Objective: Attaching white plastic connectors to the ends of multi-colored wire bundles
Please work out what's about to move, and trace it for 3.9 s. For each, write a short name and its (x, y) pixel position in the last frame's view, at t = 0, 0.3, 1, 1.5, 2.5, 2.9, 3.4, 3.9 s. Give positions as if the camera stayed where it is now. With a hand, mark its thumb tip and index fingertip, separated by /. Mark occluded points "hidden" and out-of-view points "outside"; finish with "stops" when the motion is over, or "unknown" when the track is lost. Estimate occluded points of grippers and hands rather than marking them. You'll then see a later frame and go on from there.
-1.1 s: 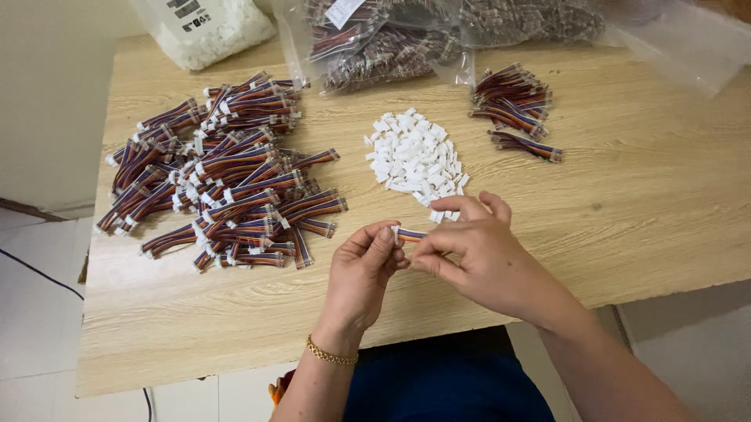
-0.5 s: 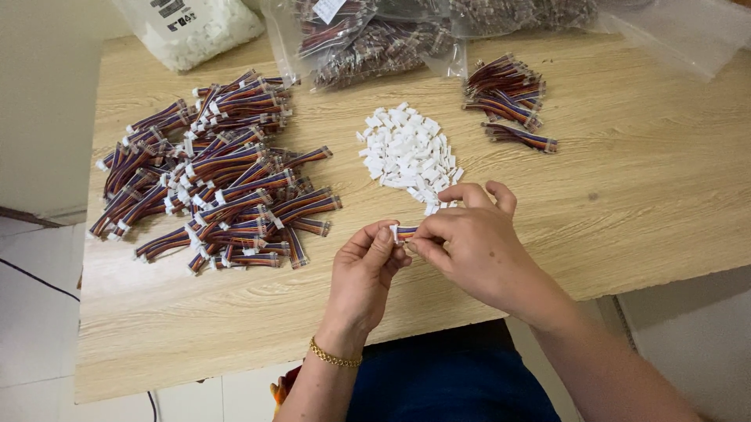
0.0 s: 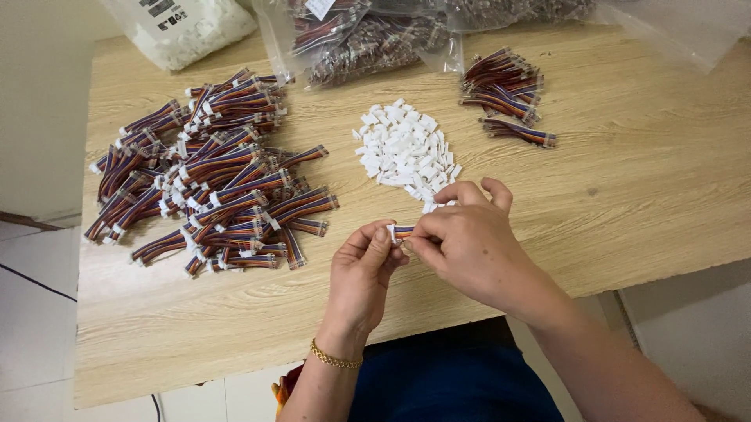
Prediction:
multi-colored wire bundle with white connector: (404, 232) (402, 232) (399, 229) (398, 228) (396, 227) (384, 224) hidden hidden
left hand: (384, 229)/(395, 222) (381, 231)/(389, 224) (380, 229)/(387, 222) (380, 230)/(388, 223) (385, 227)/(388, 220) (366, 228)/(370, 226) unknown
right hand: (415, 244)/(422, 250) (414, 241)/(419, 246) (408, 237)/(414, 243) (407, 237)/(414, 243) (402, 230)/(410, 238) (394, 236)/(389, 234) (548, 145)/(562, 122) (536, 140)/(542, 135)

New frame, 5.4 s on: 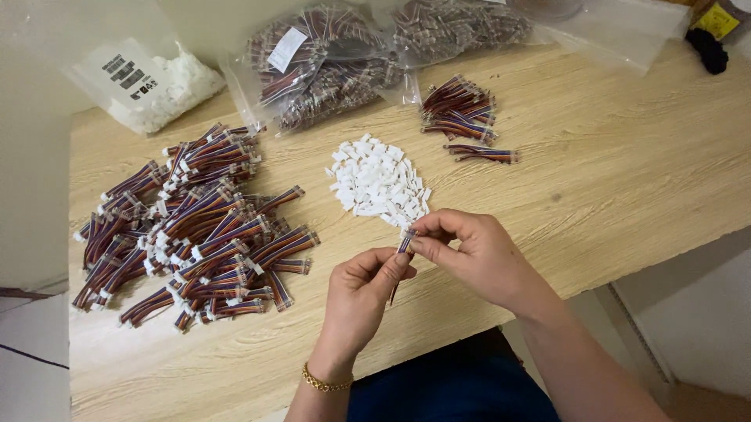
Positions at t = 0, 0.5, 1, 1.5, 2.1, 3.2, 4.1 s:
multi-colored wire bundle with bare terminals: (401, 256) (410, 252) (413, 252) (416, 269) (413, 267) (410, 264) (403, 261)
left hand: (406, 257)/(413, 266) (404, 262)/(410, 275) (398, 264)/(402, 277) (405, 279)/(405, 281) (401, 273)/(402, 278) (406, 265)/(403, 255) (398, 262)/(397, 259)
right hand: (414, 245)/(412, 235) (425, 240)/(423, 233) (437, 246)/(425, 223) (430, 266)/(431, 265) (421, 264)/(424, 267) (412, 260)/(409, 266) (407, 259)/(405, 265)

